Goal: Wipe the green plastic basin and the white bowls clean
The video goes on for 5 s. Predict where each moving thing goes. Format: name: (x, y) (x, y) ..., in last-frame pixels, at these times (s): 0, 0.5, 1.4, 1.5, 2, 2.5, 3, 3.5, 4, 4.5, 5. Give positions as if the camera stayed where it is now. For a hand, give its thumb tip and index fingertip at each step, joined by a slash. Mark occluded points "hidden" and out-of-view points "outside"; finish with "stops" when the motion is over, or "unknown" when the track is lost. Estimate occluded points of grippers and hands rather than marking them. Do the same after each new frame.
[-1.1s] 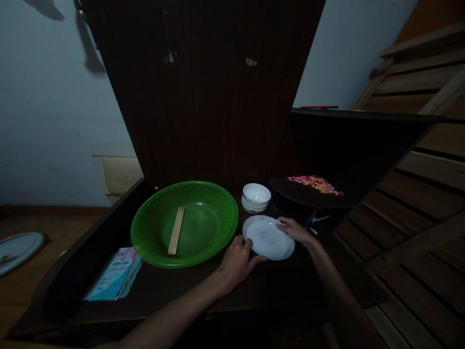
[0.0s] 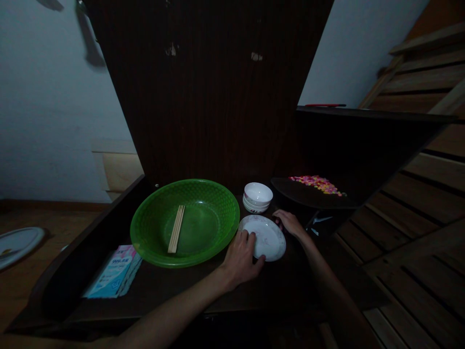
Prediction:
white patterned plate: (264, 238) (264, 238) (264, 238) (264, 238) (264, 238) (264, 238) (264, 238) (262, 245) (261, 240) (257, 225) (253, 216)
stack of white bowls: (257, 197) (257, 197) (258, 196) (260, 195) (268, 206) (266, 224) (267, 224) (267, 224) (265, 220) (261, 208) (256, 200)
left hand: (263, 257)/(256, 238) (265, 225)/(247, 204) (266, 209)/(243, 189) (268, 208)/(244, 188) (277, 221)/(250, 200) (274, 241)/(247, 217) (268, 249)/(247, 218) (260, 262)/(254, 256) (257, 254)/(253, 253) (250, 237)/(251, 235) (248, 229)/(252, 213)
right hand: (274, 213)/(271, 218) (275, 195)/(269, 195) (272, 186)/(262, 189) (274, 185)/(263, 188) (283, 194)/(272, 196) (280, 210)/(271, 212) (283, 212)/(271, 214) (280, 227)/(277, 222) (273, 226)/(273, 217) (269, 212)/(268, 207) (266, 207)/(265, 201)

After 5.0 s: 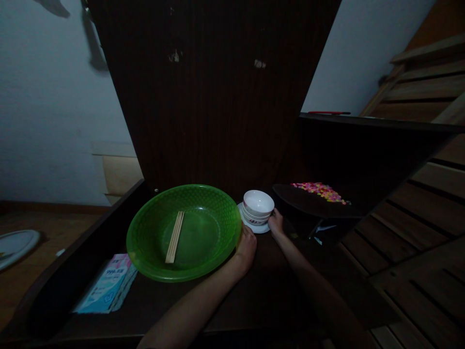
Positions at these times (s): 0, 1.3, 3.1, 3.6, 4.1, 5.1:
bunch of wooden chopsticks: (174, 238) (174, 238) hidden (185, 207) (226, 223) (248, 225)
left hand: (250, 238)/(253, 221) (212, 226)/(207, 232) unknown
right hand: (268, 214)/(267, 209) (278, 200)/(282, 190) (224, 226)/(220, 227) (214, 221)/(208, 214) (226, 209)/(227, 205) (253, 235)/(251, 244)

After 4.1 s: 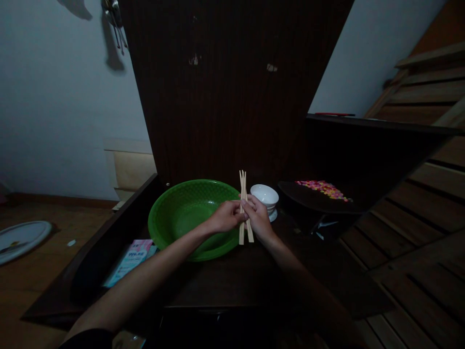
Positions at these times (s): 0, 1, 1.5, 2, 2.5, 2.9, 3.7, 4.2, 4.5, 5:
bunch of wooden chopsticks: (244, 207) (261, 214) (256, 215) (254, 211) (249, 216) stops
blue and pink wipe packet: (131, 262) (131, 262) (131, 262) (131, 262) (131, 262) (131, 262) (139, 248) (130, 236) (165, 213) (193, 207)
left hand: (250, 217)/(251, 216) (269, 228)/(271, 232) (266, 225)/(265, 225) (260, 221)/(259, 221) (262, 243)/(257, 231) (221, 339)/(231, 331) (150, 245)/(148, 238) (145, 231)/(136, 216) (179, 213)/(171, 195) (199, 199)/(200, 194)
right hand: (240, 199)/(239, 197) (261, 225)/(259, 234) (256, 221)/(255, 230) (258, 220)/(256, 224) (264, 218)/(263, 222) (253, 210)/(254, 216) (227, 215)/(227, 223) (209, 215)/(208, 221) (187, 211)/(185, 208) (203, 195)/(204, 200)

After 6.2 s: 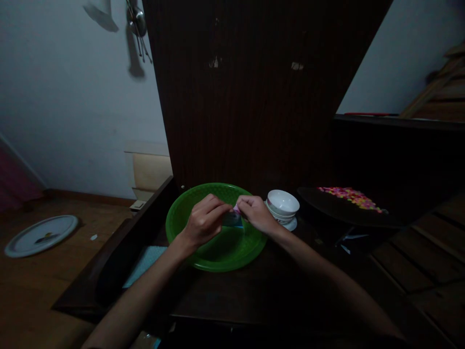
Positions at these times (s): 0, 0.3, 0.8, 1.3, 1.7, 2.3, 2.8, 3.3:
blue and pink wipe packet: (232, 217) (238, 221) (236, 233) (236, 228) (238, 232) (237, 235) (215, 226) (223, 233)
left hand: (223, 211)/(235, 211) (230, 209)/(231, 212) (239, 215)/(236, 217) (234, 205)/(235, 204) (235, 207)/(238, 207) (233, 208)/(234, 206) (207, 206)/(207, 204) (216, 222)/(223, 218)
right hand: (236, 204)/(240, 213) (237, 206)/(241, 214) (236, 208)/(241, 222) (241, 206)/(239, 220) (243, 212)/(236, 222) (245, 219)/(236, 225) (237, 243)/(233, 255) (224, 224)/(227, 231)

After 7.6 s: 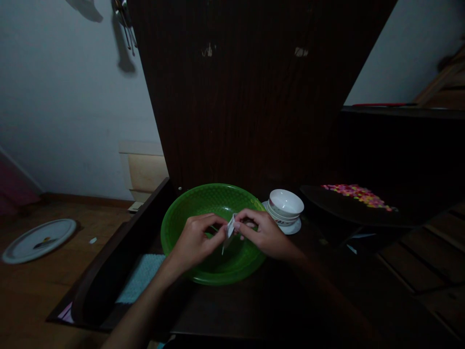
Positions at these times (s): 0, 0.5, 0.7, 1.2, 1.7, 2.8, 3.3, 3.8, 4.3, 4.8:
white wet wipe: (230, 231) (231, 238) (240, 237) (229, 226) (220, 236) (231, 218) (225, 226) (221, 234) (215, 232) (221, 230)
left hand: (227, 227)/(229, 231) (224, 227)/(226, 228) (224, 240)/(236, 233) (226, 227)/(226, 234) (227, 216)/(218, 232) (225, 206)/(223, 208) (220, 209)/(217, 215) (216, 211)/(216, 217) (220, 210)/(221, 215) (196, 208)/(200, 206)
right hand: (233, 225)/(233, 228) (242, 223)/(244, 227) (244, 217)/(244, 218) (241, 210)/(240, 212) (228, 226)/(228, 225) (233, 223)/(226, 204) (230, 226)/(223, 204) (231, 226)/(233, 205) (220, 225)/(223, 220) (251, 208)/(255, 210)

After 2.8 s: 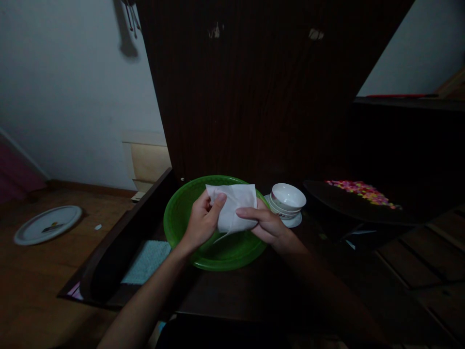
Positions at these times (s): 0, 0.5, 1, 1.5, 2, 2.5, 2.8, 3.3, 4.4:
white wet wipe: (233, 207) (227, 215) (223, 223) (218, 221) (223, 219) (216, 234) (217, 236) (211, 230) (239, 209)
left hand: (228, 195)/(226, 198) (223, 198)/(220, 204) (220, 200)/(219, 207) (223, 199)/(224, 204) (199, 196)/(203, 195) (202, 207)/(203, 207) (192, 209)/(196, 205) (193, 204)/(197, 198) (168, 210)/(164, 206)
right hand: (236, 212)/(229, 194) (233, 215)/(226, 194) (233, 216)/(235, 196) (222, 214)/(226, 209) (254, 199)/(258, 202) (232, 217)/(230, 224) (230, 219)/(230, 225) (239, 206)/(223, 211) (239, 193)/(237, 194)

